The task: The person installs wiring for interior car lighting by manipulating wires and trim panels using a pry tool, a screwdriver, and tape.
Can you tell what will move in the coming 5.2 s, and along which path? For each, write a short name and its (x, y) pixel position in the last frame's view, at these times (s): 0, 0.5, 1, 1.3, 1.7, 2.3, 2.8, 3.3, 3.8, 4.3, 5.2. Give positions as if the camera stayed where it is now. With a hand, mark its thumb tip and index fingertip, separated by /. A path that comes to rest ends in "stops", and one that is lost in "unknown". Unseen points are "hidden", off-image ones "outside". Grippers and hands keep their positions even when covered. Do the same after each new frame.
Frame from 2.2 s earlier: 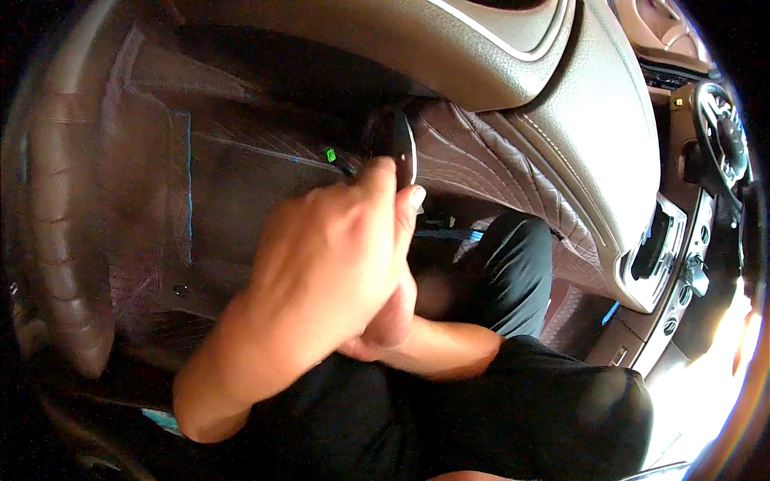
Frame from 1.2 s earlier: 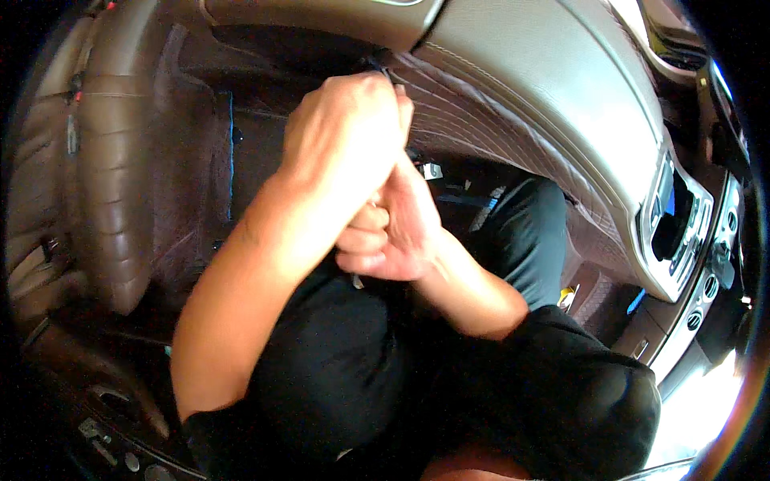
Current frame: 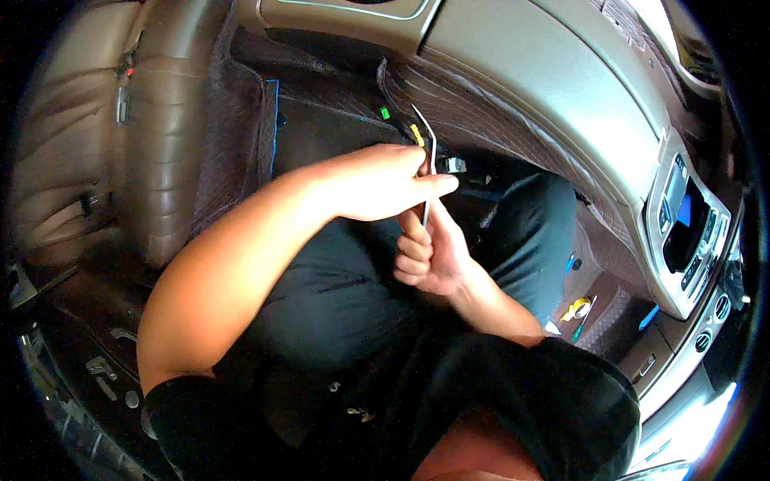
bent metal pry tool with hooked end: (432, 166) (422, 145) (411, 135) (421, 128) (416, 94) (427, 139) (414, 136) (422, 98) (422, 98) (416, 101) (415, 151)
left hand: (445, 175)/(418, 183) (391, 85)/(396, 89) (407, 83)/(404, 96) (423, 136)/(423, 150) (430, 102)/(427, 123) (403, 84)/(406, 89) (407, 80)/(403, 93) (428, 104)/(431, 145) (437, 112)/(429, 134) (419, 114)/(409, 141) (433, 83)/(433, 126)
right hand: (433, 184)/(430, 237) (426, 160)/(420, 210) (414, 150)/(393, 198) (420, 154)/(406, 201) (427, 120)/(423, 167) (433, 150)/(419, 198) (422, 145)/(396, 182) (431, 137)/(409, 186) (426, 146)/(411, 184) (413, 147)/(387, 190) (422, 127)/(408, 159)

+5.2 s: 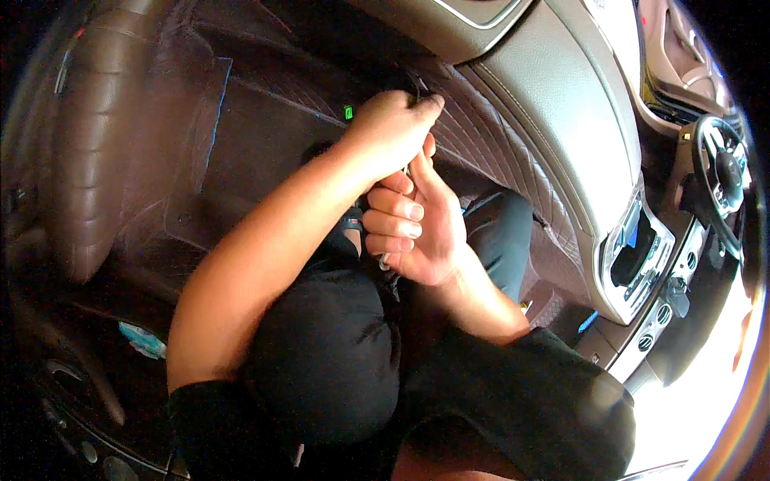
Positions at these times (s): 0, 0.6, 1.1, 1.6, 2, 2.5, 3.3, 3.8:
bent metal pry tool with hooked end: (409, 171) (412, 109) (414, 106) (434, 199) (455, 200) (449, 168) (449, 165) (428, 162)
left hand: (441, 98)/(428, 144) (429, 119)/(415, 142) (427, 113)/(405, 151) (422, 150)/(406, 165) (435, 118)/(439, 116) (410, 103)/(402, 97) (398, 88)/(400, 89) (408, 86)/(408, 104)
right hand: (421, 145)/(410, 182) (405, 164)/(396, 212) (406, 155)/(386, 201) (438, 205)/(427, 260) (459, 219)/(444, 255) (439, 192)/(422, 222) (435, 194)/(406, 233) (421, 175)/(399, 223)

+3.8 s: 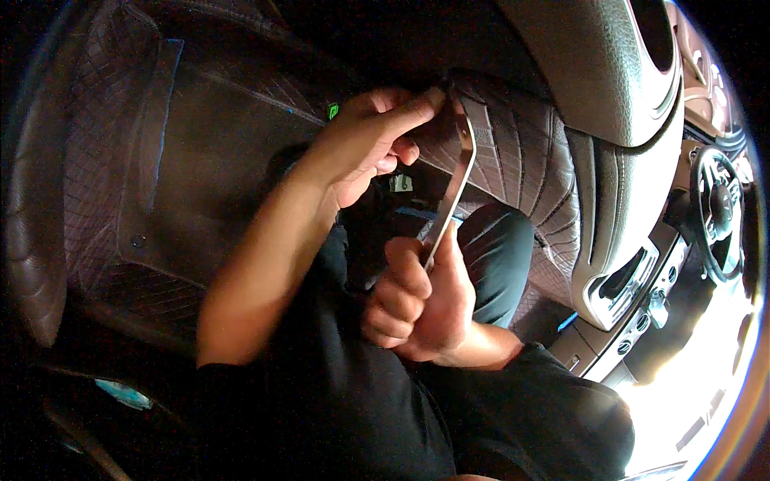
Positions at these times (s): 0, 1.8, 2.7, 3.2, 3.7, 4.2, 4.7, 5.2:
bent metal pry tool with hooked end: (452, 198) (416, 154) (428, 170) (404, 168) (414, 225) (414, 225) (414, 225) (419, 215)
forked metal pry tool: hidden hidden hidden hidden (536, 315) (466, 284) (458, 279) (548, 303)
left hand: (437, 94)/(429, 115) (394, 140)/(402, 122) (399, 99)/(403, 80) (376, 112)/(384, 102) (290, 176)/(294, 138) (428, 478)/outside (118, 331)/(116, 298) (430, 170)/(443, 193)
right hand: (445, 217)/(422, 288) (406, 182)/(360, 243) (441, 164)/(416, 225) (419, 171)/(374, 225) (523, 296)/(509, 294) (452, 300)/(455, 302) (440, 305)/(444, 306) (531, 325)/(516, 314)

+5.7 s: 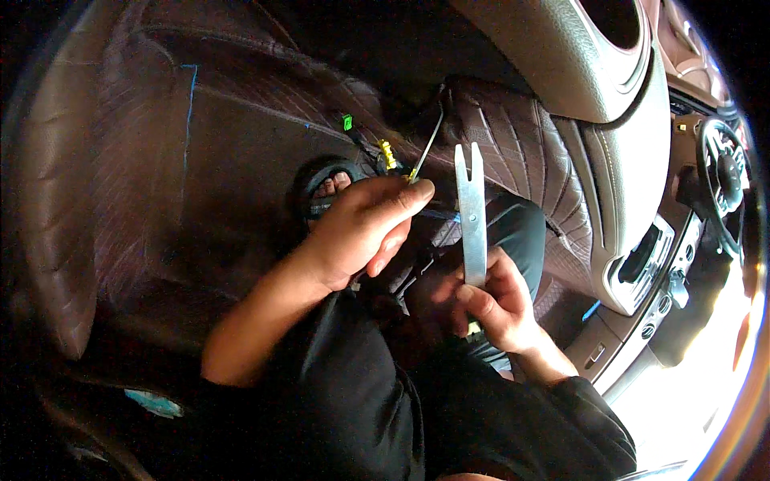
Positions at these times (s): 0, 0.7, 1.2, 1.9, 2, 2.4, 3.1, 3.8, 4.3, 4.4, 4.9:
bent metal pry tool with hooked end: (417, 168) (416, 164) (419, 156) (433, 175) (432, 179) (433, 175) (442, 231) stops
forked metal pry tool: (473, 234) (464, 204) (457, 117) (484, 150) (481, 149) (474, 137) (495, 168) (473, 243) (503, 291) (495, 292) (495, 292)
left hand: (421, 182)/(392, 230) (412, 181)/(411, 218) (415, 185)/(402, 230) (456, 180)/(454, 204) (456, 182)/(458, 195) (470, 160)/(458, 153) (525, 186)/(524, 191) (427, 148)/(372, 169) (580, 167)/(561, 52) (641, 235)/(670, 162) (612, 243)/(656, 190)
right hand: (469, 290)/(458, 271) (480, 221)/(455, 248) (489, 210)/(469, 235) (534, 214)/(479, 192) (526, 236)/(482, 200) (529, 214)/(495, 220) (531, 206)/(509, 219) (475, 268)/(456, 288) (492, 305)/(490, 306) (494, 301)/(494, 304) (517, 282)/(516, 287)

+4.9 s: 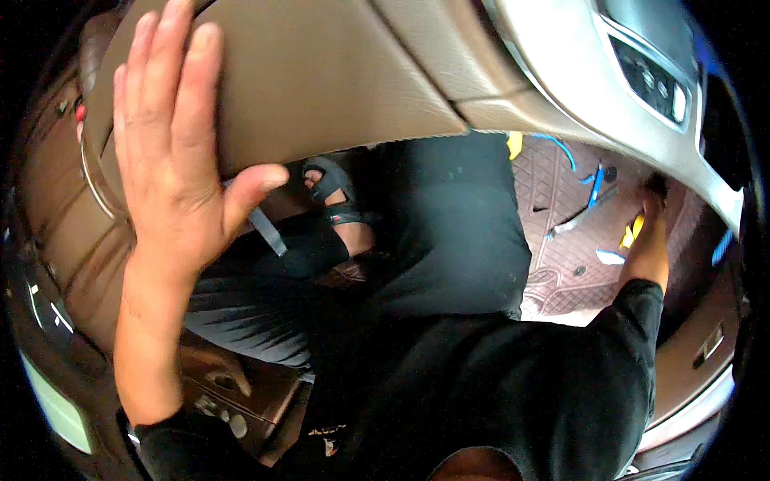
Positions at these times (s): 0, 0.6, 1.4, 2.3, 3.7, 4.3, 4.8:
bent metal pry tool with hooked end: (265, 228) (265, 228) (265, 228) (265, 228) (245, 205) stops
green-handled screwdriver: (653, 227) (653, 227) hidden hidden (284, 204) (280, 195) (260, 176)
left hand: (283, 175)/(199, 22) (275, 151)/(187, 35) (268, 145)/(189, 29) (211, 233)/(222, 221) (242, 215)/(265, 227) (241, 216)/(261, 231) (247, 214)/(262, 233)
right hand: (649, 183)/(652, 191) (638, 208)/(645, 208) (641, 206)/(648, 211) (616, 186)/(628, 183) (283, 269)/(295, 221) (293, 250)/(277, 217) (274, 222)/(259, 189)

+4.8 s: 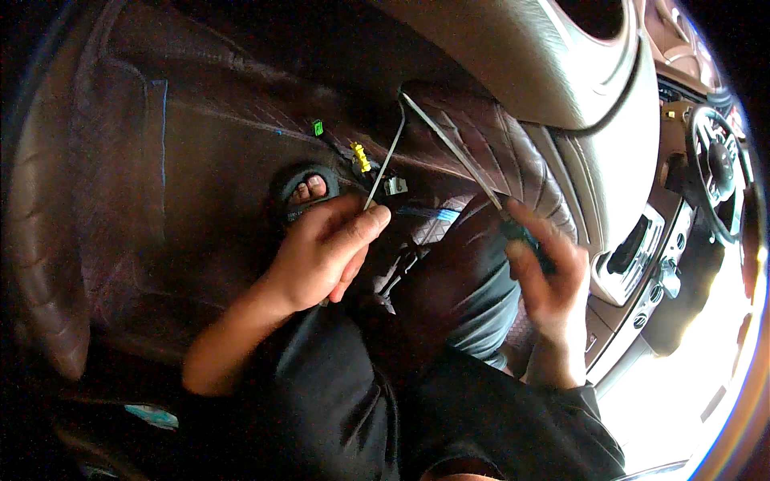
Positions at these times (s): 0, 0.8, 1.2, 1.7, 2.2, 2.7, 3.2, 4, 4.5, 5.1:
bent metal pry tool with hooked end: (374, 192) (399, 202) (389, 205) (379, 202) (405, 211) (425, 207) (439, 197) (449, 204) stops
green-handled screwdriver: (487, 190) (451, 213) (446, 219) (458, 207) (468, 183) (465, 175) (495, 204) (437, 174) (440, 186) (443, 193)
left hand: (380, 207)/(366, 245) (412, 220)/(407, 240) (405, 219)/(401, 245) (384, 215)/(386, 246) (433, 218)/(420, 242) (457, 207)/(445, 222) (465, 225)/(453, 231) (398, 165)/(390, 115) (405, 159)/(398, 114) (414, 172)/(407, 150)
right hand: (516, 251)/(515, 212) (463, 272)/(466, 234) (450, 274)/(456, 237) (468, 257)/(473, 222) (487, 219)/(487, 192) (488, 213)/(487, 184) (524, 254)/(520, 229) (473, 250)/(471, 219) (460, 247)/(460, 218) (452, 246)/(455, 222)

